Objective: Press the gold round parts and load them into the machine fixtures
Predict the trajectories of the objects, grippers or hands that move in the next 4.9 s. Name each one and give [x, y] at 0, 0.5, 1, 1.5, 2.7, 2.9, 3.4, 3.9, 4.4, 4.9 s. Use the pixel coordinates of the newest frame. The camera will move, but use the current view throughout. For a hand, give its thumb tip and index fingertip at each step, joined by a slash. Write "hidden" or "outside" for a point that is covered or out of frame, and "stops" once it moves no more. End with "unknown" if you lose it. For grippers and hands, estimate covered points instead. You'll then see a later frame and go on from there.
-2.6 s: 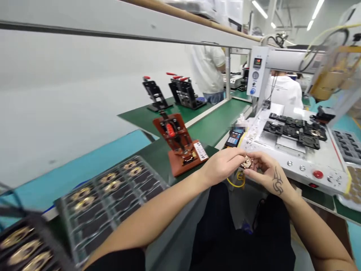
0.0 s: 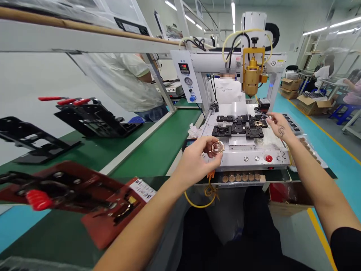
gold round part: [216, 148] [251, 187] [249, 192] [247, 192] [238, 188] [236, 192] [235, 193] [239, 196] stops
thin brown disc: hidden hidden hidden hidden [254, 186] [251, 188] [250, 195] [240, 197] [240, 199] [239, 195]
left hand: [218, 155]/[217, 145] [252, 194]/[253, 187] [249, 198]/[252, 190] [247, 199]/[250, 192] [242, 193]/[239, 183] [234, 188]/[238, 185] [231, 192]/[237, 186] [235, 196]/[241, 188] [236, 197]/[242, 189] [239, 204]/[243, 191]
right hand: [266, 122]/[266, 119] [278, 162]/[281, 163] [256, 183]/[253, 178] [261, 194]/[255, 194] [254, 183]/[256, 184] [252, 185]/[254, 187] [251, 190]/[254, 198] [243, 195]/[246, 201] [243, 197]/[247, 202] [243, 198]/[247, 202]

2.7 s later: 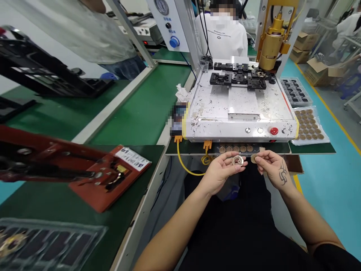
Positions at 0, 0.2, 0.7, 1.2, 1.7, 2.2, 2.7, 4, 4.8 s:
gold round part: [237, 160] [236, 165] [235, 167] [239, 169] [240, 170] [239, 169] [238, 165] [215, 162] [150, 157]
thin brown disc: [254, 159] [251, 161] [250, 168] [240, 170] [241, 172] [239, 168] [238, 165] [215, 161] [150, 157]
left hand: [242, 166]/[238, 155] [234, 162]/[237, 158] [231, 166]/[237, 159] [235, 169]/[241, 161] [237, 171]/[243, 162] [239, 176]/[243, 163] [237, 170]/[235, 161] [177, 163]/[176, 152] unknown
right hand: [256, 157]/[256, 157] [253, 158]/[254, 160] [252, 163]/[254, 170] [243, 168]/[246, 173] [243, 170]/[247, 174] [243, 171]/[247, 175] [241, 165]/[243, 167] [218, 170]/[207, 160] [150, 167]/[143, 156]

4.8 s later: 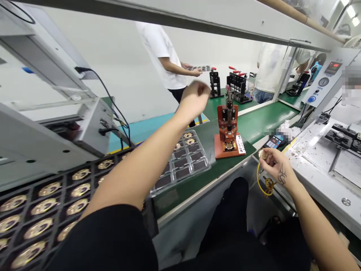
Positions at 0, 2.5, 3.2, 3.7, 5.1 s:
gold round part: [229, 146] [102, 233] hidden hidden hidden
gold round part: [190, 141] [190, 141] [190, 141] [203, 137] outside
left hand: [212, 89]/[213, 94] [114, 230]/[107, 234] [198, 138]/[191, 141] [211, 141]/[206, 137] outside
right hand: [260, 159]/[260, 151] [248, 167]/[245, 151] [270, 200]/[265, 194] [280, 200]/[275, 195] outside

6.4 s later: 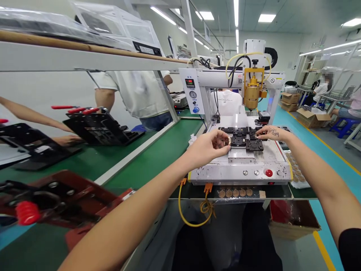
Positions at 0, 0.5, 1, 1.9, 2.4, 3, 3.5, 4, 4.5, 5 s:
gold round part: [223, 141] [224, 161] [246, 202] [244, 211] [243, 199] [232, 211] [231, 216] [233, 218] stops
thin brown disc: hidden hidden hidden hidden [264, 203] [251, 208] [243, 217] [233, 220] [234, 220] [235, 216]
left hand: [230, 148]/[227, 142] [226, 171]/[225, 159] [246, 211]/[249, 203] [243, 219]/[246, 211] [248, 207]/[245, 195] [229, 207]/[235, 203] [227, 216]/[236, 205] [228, 219]/[236, 207] [230, 220]/[238, 207] [234, 224]/[235, 205]
right hand: [257, 138]/[256, 136] [262, 135]/[261, 134] [275, 179]/[278, 180] [256, 215]/[252, 215] [265, 202]/[264, 196] [252, 204]/[255, 208] [245, 212]/[250, 219] [236, 215]/[242, 224] [237, 215]/[243, 223] [236, 220]/[236, 214]

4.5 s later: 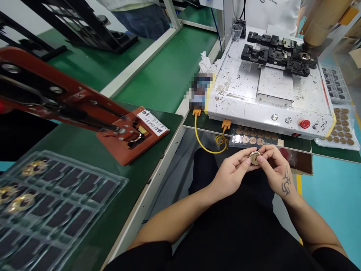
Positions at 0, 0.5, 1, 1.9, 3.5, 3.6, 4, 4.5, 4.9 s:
gold round part: [255, 158] [254, 156] [250, 152] [223, 148] [136, 127] [132, 131] [127, 135] [129, 137] [129, 137]
gold round part: hidden hidden hidden hidden [121, 133] [113, 139] [28, 163] [32, 177] [58, 176]
thin brown disc: [256, 159] [254, 155] [250, 152] [224, 146] hidden hidden hidden hidden hidden
left hand: [255, 159]/[259, 149] [254, 162]/[256, 146] [251, 156]/[249, 153] [226, 151]/[226, 143] [128, 142]/[124, 136] [115, 145]/[112, 141] outside outside [10, 216]/[13, 193]
right hand: [259, 156]/[262, 163] [255, 159]/[256, 154] [253, 152]/[254, 154] [231, 155]/[223, 141] [143, 131]/[141, 125] [142, 134]/[139, 128] [133, 136]/[131, 130] unknown

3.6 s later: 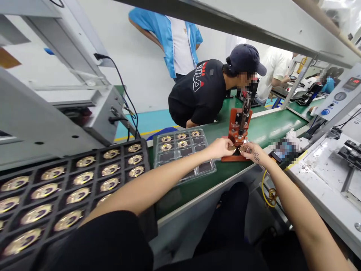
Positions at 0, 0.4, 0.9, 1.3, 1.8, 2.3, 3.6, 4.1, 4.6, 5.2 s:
gold round part: [232, 148] [212, 139] [214, 147] [220, 153] [244, 174] [251, 181] [62, 252] hidden hidden hidden
gold round part: [183, 144] [183, 144] [183, 144] [183, 144] [183, 144] [183, 144] [183, 144] [184, 145] [186, 143] [316, 200]
thin brown disc: hidden [211, 138] [213, 147] [220, 154] [244, 175] [254, 183] hidden hidden hidden hidden
red-handled press lever: [246, 92] [246, 92] [252, 91] [247, 123] stops
left hand: [234, 152]/[233, 149] [213, 146]/[211, 139] [215, 155]/[217, 147] [220, 162]/[224, 154] [243, 181]/[247, 172] [253, 192]/[257, 180] [97, 213]/[99, 212] [188, 146]/[181, 147] [193, 148]/[186, 145] [322, 204]/[323, 208]
right hand: [241, 153]/[241, 149] [239, 152]/[239, 148] [262, 87]/[245, 82] [249, 131]/[241, 123] [252, 177]/[245, 173] [260, 184]/[254, 182] [259, 200]/[253, 198] [273, 209]/[267, 206] [284, 217]/[275, 213] [318, 212]/[319, 192]

